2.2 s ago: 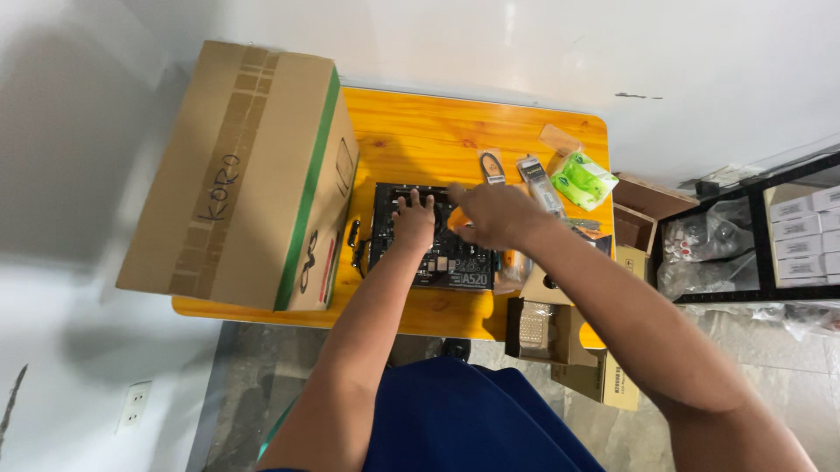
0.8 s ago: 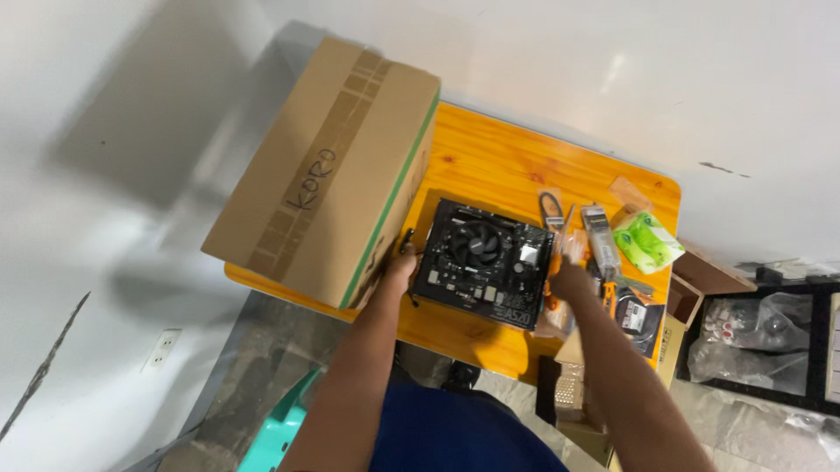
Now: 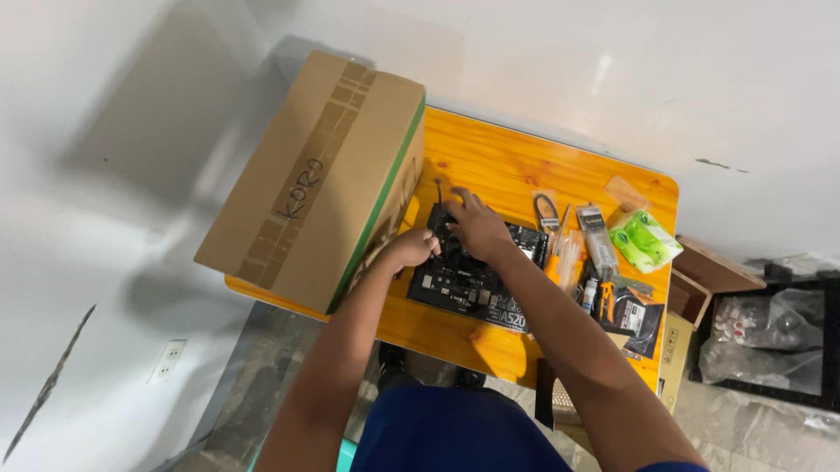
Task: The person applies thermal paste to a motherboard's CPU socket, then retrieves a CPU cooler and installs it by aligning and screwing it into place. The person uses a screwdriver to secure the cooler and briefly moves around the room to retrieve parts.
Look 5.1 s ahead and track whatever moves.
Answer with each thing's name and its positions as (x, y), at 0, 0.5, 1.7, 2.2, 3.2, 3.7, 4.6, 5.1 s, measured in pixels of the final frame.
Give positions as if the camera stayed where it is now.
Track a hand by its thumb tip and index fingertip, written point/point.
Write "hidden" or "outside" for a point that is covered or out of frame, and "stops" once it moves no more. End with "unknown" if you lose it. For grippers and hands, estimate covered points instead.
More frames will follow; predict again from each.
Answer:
black cooler fan cable: (437, 216) (437, 232) (427, 247) (440, 240) (419, 229) (417, 229) (422, 230) hidden
left hand: (434, 238)/(435, 255) (442, 235)/(437, 239) (434, 244)/(431, 244) (436, 233)/(437, 232) (425, 225)/(419, 221) (416, 225)/(415, 228) (414, 224)/(416, 226) (413, 233)/(416, 233)
right hand: (450, 229)/(446, 204) (456, 265)/(461, 264) (430, 253)/(432, 243) (440, 244)/(441, 246) (455, 244)/(465, 219) (451, 245)/(459, 219) stops

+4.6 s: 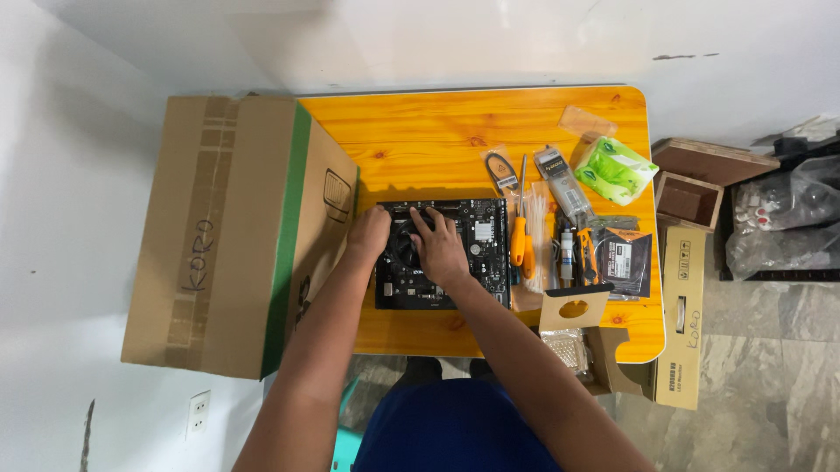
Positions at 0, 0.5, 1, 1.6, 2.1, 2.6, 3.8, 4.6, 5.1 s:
left hand: (379, 220)/(382, 221) (381, 229)/(385, 228) (444, 205)/(430, 201) outside outside outside outside outside unknown
right hand: (413, 237)/(413, 208) (413, 237)/(413, 208) (514, 221)/(523, 203) outside outside outside outside outside unknown

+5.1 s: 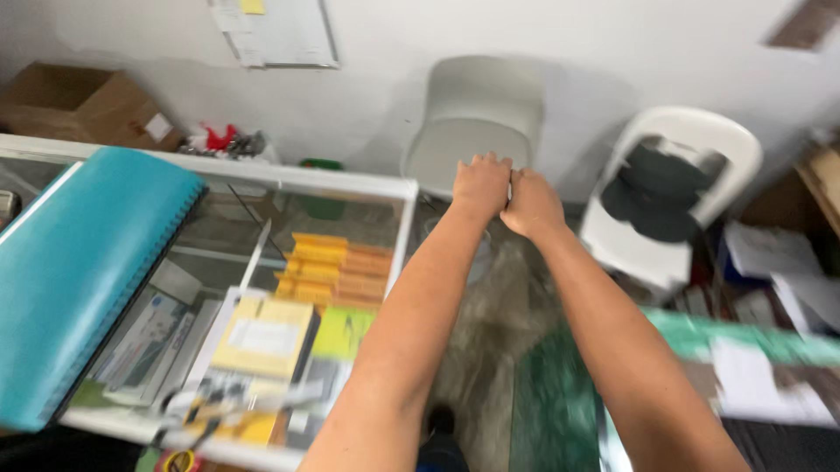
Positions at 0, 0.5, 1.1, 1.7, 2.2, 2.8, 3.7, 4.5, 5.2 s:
open brown cardboard box: (89, 110) (89, 110) (89, 110) (89, 110) (89, 110) (81, 120) (70, 107) (71, 105) (89, 106)
clear plastic bag of parts: hidden hidden hidden hidden hidden (97, 117) (84, 115) (102, 147) (73, 119)
left hand: (499, 191)/(504, 168) (384, 136)/(381, 125) (337, 130)/(326, 126) (234, 131)/(223, 126) (130, 144)/(120, 142) (94, 160)/(61, 165) (49, 155)/(39, 161) (55, 160)/(43, 168) (76, 161)/(65, 169)
right hand: (507, 199)/(508, 183) (405, 123)/(402, 115) (359, 118)/(350, 110) (234, 122)/(225, 117) (138, 121)/(132, 117) (134, 113)/(137, 104) (109, 142)/(102, 137) (122, 193)/(116, 193) (97, 151)/(111, 160)

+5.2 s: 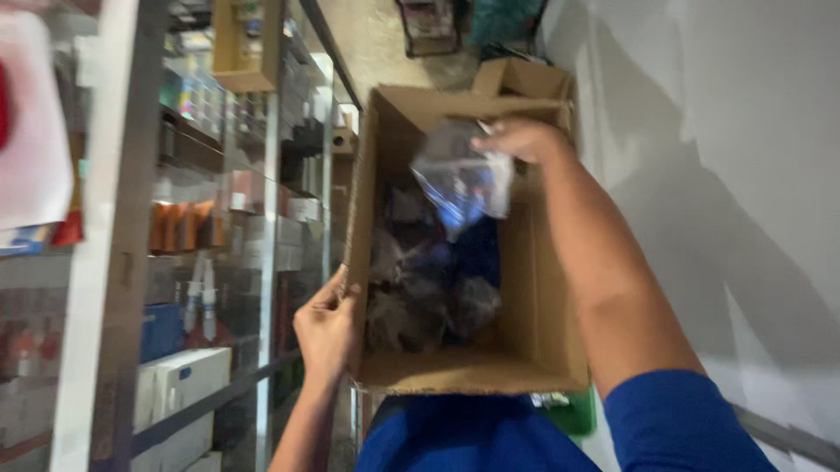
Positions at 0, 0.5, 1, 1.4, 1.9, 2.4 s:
open brown cardboard box: (466, 243) (479, 230) (463, 202) (474, 221) (480, 209) (491, 174)
clear plastic bag of parts: (462, 177) (438, 166) (438, 166) (438, 166) hidden hidden
blue plastic bag: (478, 252) (474, 200) (473, 191) (477, 221) (491, 160) (539, 80)
left hand: (353, 287)/(345, 265) (352, 285)/(341, 263) (343, 268)/(332, 247) (362, 267)/(353, 246) (386, 238)/(376, 219) (389, 199)/(383, 186)
right hand: (474, 148)/(479, 151) (461, 219)/(467, 203) (460, 194)/(488, 163) (477, 228)/(487, 232) (535, 118)/(518, 123) (569, 29)/(550, 41)

